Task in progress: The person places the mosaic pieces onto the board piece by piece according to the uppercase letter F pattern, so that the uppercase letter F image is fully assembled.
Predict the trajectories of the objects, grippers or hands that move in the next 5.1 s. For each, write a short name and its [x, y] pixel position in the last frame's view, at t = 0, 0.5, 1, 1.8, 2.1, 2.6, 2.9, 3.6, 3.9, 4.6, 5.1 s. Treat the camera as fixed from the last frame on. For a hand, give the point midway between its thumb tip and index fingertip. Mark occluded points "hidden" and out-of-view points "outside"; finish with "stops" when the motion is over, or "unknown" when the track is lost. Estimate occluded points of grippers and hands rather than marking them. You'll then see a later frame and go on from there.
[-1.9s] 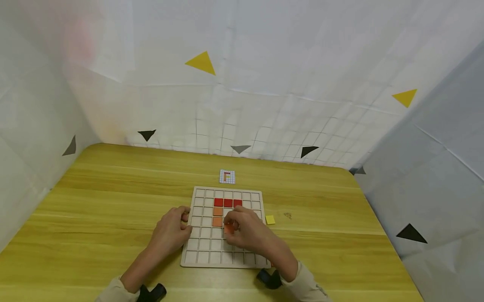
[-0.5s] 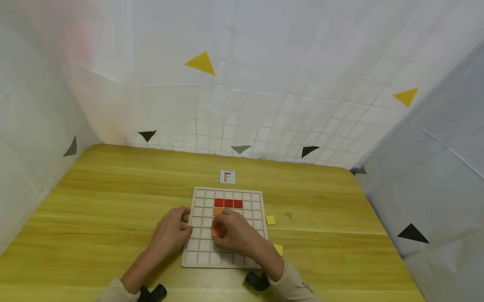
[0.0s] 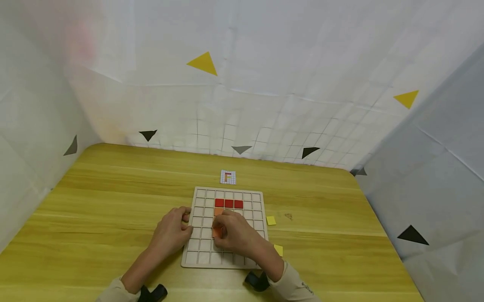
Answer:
right hand: [220, 235] [222, 234] [232, 230] [249, 233] [255, 236] [263, 240] [267, 243] [273, 248] [276, 253] [277, 263] [279, 268]

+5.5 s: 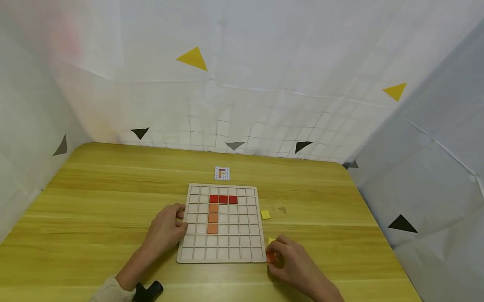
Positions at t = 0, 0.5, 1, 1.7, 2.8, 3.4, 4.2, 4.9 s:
orange square tile: [271, 257] [271, 257] [268, 253] [254, 250] [233, 245] [223, 244] [216, 243] [212, 242]
right hand: [274, 262] [275, 261] [270, 256] [256, 253] [235, 249] [225, 248] [218, 247] [214, 245]

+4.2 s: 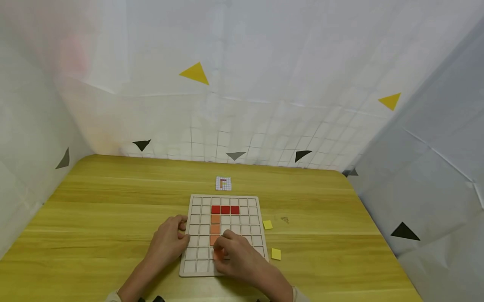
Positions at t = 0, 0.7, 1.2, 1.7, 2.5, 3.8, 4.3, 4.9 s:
right hand: [221, 258] [218, 256] [217, 255] [217, 255] [230, 249] [269, 249] [276, 257] [280, 257]

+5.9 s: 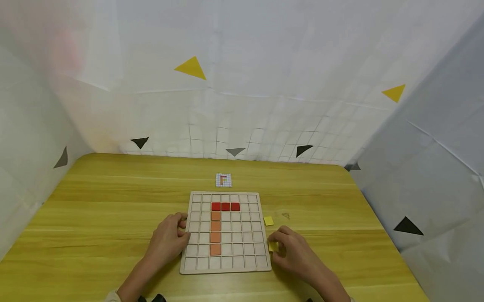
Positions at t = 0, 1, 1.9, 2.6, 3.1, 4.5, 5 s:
yellow square tile: [273, 247] [261, 243] [252, 238] [244, 235] [236, 235] [227, 228] [226, 226]
right hand: [277, 248] [264, 245] [256, 240] [247, 237] [239, 236] [230, 229] [228, 228]

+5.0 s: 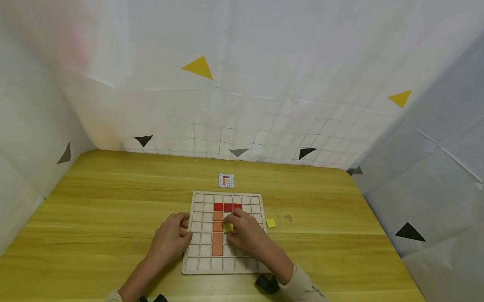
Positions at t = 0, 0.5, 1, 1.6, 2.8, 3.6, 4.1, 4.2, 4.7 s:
right hand: [231, 229] [231, 228] [232, 228] [246, 228] [269, 225] [274, 224] stops

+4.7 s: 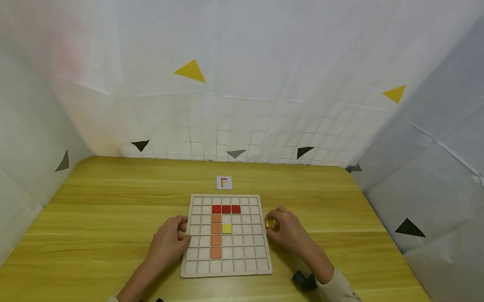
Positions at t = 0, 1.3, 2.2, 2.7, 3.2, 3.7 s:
yellow square tile: [270, 223] [257, 223] [248, 225] [243, 226] [239, 227] hidden
right hand: [273, 225] [260, 225] [251, 227] [246, 228] [242, 229] unknown

